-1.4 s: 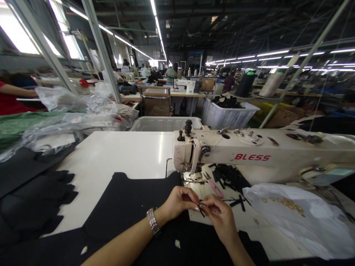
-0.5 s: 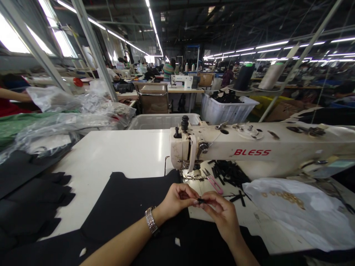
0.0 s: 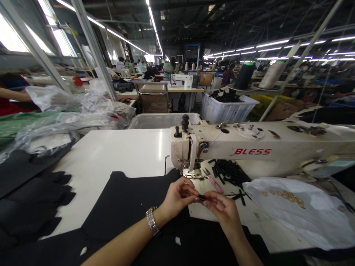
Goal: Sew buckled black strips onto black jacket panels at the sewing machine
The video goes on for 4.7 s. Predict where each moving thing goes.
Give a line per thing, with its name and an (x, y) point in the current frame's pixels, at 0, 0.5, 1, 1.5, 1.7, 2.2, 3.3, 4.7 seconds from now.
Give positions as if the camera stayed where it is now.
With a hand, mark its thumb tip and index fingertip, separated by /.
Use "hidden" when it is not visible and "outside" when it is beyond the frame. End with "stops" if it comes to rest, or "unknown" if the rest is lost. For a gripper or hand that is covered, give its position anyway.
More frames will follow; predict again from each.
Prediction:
black strip: (201, 197) (201, 198) (200, 199) (201, 198) (199, 196) (196, 200) (194, 199) (180, 172)
left hand: (200, 199)/(192, 190) (202, 201)/(194, 189) (201, 201)/(196, 190) (203, 199)/(193, 183) (200, 198)/(189, 183) (195, 201)/(190, 190) (190, 198)/(193, 198) (177, 177)/(179, 177)
right hand: (203, 201)/(203, 199) (203, 200)/(203, 200) (203, 199)/(203, 200) (203, 199)/(203, 200) (204, 197)/(203, 196) (200, 200)/(193, 199) (198, 204)/(194, 200) (192, 246)/(195, 221)

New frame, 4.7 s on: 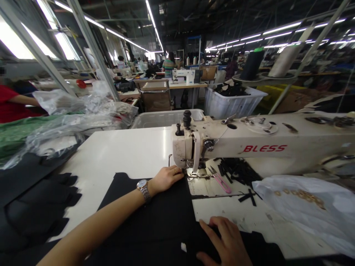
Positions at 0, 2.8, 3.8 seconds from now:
black jacket panel: (158, 225) (145, 221) hidden
black strip: (184, 172) (169, 169) hidden
left hand: (180, 177)/(183, 177) (166, 174)/(170, 176) outside
right hand: (199, 250)/(201, 224) (185, 226)/(187, 210) unknown

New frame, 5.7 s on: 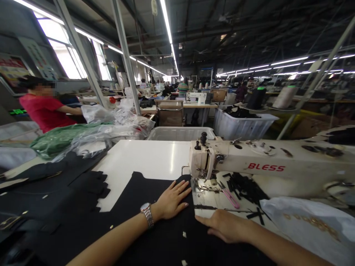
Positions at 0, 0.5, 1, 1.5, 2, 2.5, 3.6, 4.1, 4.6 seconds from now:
black jacket panel: (158, 233) (168, 236) (172, 225) (176, 223) stops
left hand: (188, 207)/(193, 190) (198, 216)/(202, 196) (202, 212)/(204, 198) (208, 204)/(208, 204) (210, 209)/(214, 211) (209, 212)/(207, 211) (211, 209)/(211, 210) (209, 208)/(209, 209) (206, 204)/(205, 208)
right hand: (212, 234)/(197, 219) (224, 247)/(210, 231) (236, 191)/(236, 195) (213, 204)/(212, 209) (212, 204)/(210, 212) (214, 214)/(214, 215) (289, 217)/(290, 219) (243, 214)/(244, 216) (213, 204)/(211, 204)

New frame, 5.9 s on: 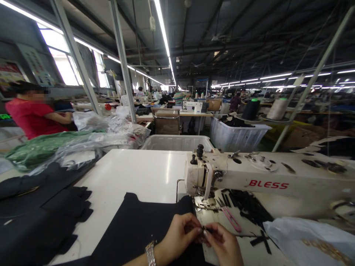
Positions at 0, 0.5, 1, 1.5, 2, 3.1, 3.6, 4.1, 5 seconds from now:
black jacket panel: (153, 236) (153, 236) (153, 236) (153, 236) (153, 236) (163, 251) (165, 250) (167, 243) (168, 240)
black strip: (202, 231) (203, 240) (201, 232) (203, 232) (202, 232) (190, 202) (188, 201) (191, 199) hidden
left hand: (203, 230)/(201, 230) (203, 255)/(203, 238) (202, 233)/(195, 231) (204, 238)/(198, 232) (204, 239)/(198, 233) (189, 211)/(187, 213) (186, 212)/(188, 211) (188, 208)/(190, 209) (190, 205)/(190, 204)

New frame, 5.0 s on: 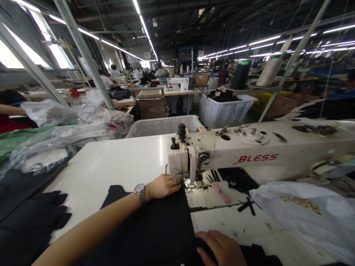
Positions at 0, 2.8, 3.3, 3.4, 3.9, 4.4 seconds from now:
black jacket panel: (153, 236) (152, 229) (124, 244) (110, 252) (140, 156) (131, 139)
left hand: (179, 188)/(179, 187) (177, 186)/(182, 185) (156, 189)/(159, 188) (150, 191)/(155, 189) outside outside

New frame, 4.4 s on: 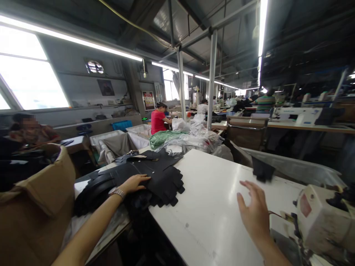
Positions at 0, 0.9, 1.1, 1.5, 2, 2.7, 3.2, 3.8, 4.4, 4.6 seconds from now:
black jacket panel: (130, 181) (240, 254) (246, 263) outside outside outside outside stops
left hand: (144, 186)/(150, 178) outside (196, 212)/(200, 203) (227, 203)/(226, 192) outside outside outside outside outside outside
right hand: (243, 191)/(242, 182) outside outside outside outside outside outside unknown

